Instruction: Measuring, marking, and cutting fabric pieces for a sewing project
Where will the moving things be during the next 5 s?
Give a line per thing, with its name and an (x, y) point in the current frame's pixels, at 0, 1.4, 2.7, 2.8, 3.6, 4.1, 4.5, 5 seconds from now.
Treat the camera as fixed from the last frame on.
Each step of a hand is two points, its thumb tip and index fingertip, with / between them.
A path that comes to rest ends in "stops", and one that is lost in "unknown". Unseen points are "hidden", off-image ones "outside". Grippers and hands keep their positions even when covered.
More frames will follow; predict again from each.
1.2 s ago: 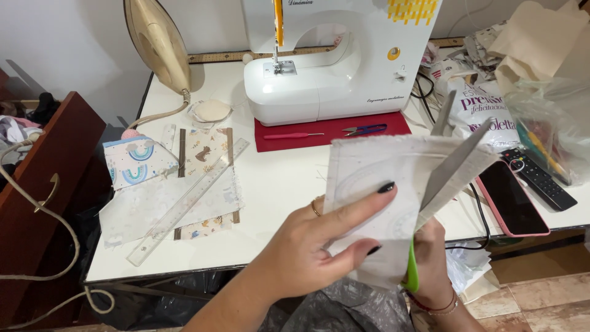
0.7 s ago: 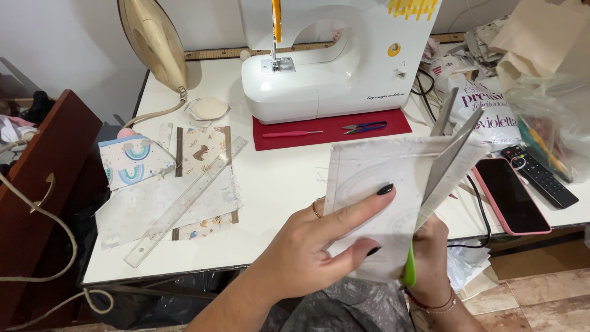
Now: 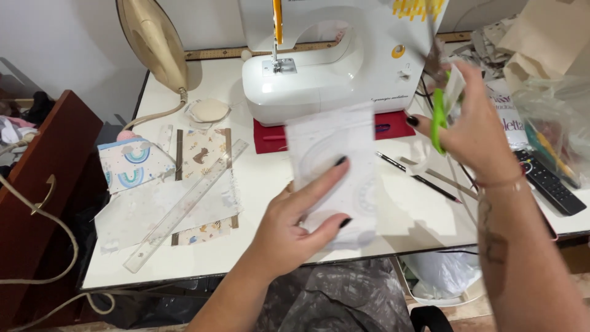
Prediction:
white fabric piece: (334, 175) (331, 228) (285, 212) (279, 205) (278, 205) (275, 200) stops
green-handled scissors: (437, 92) (387, 184) (386, 230) (368, 261) (353, 273) (352, 270) (352, 268) (352, 277)
thin white fabric strip: (441, 115) (334, 173) stops
left hand: (344, 222)/(341, 170) (237, 198)/(230, 196) (295, 221)/(279, 158) (293, 220)/(273, 153) (290, 223)/(265, 156) (284, 221)/(259, 155) stops
right hand: (413, 127)/(445, 66) (381, 205)/(355, 181) (388, 281)/(356, 232) (358, 307)/(340, 257) (343, 314)/(337, 279) (340, 306)/(340, 281) (341, 301)/(343, 282) (336, 313)/(335, 286)

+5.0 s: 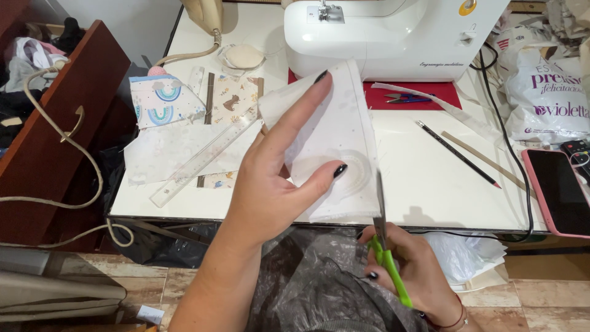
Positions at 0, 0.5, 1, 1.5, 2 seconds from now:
white fabric piece: (330, 138) (344, 159) (344, 156) (346, 162) (356, 173)
green-handled scissors: (383, 238) (390, 231) (389, 226) (392, 237) (398, 228)
left hand: (332, 164)/(323, 84) (351, 183)/(349, 110) (351, 182)/(347, 111) (353, 186)/(351, 116) (365, 203)/(362, 130)
right hand: (363, 269)/(362, 245) (369, 262)/(366, 238) (366, 252)/(368, 238) (370, 260)/(368, 249) (372, 247)/(368, 221)

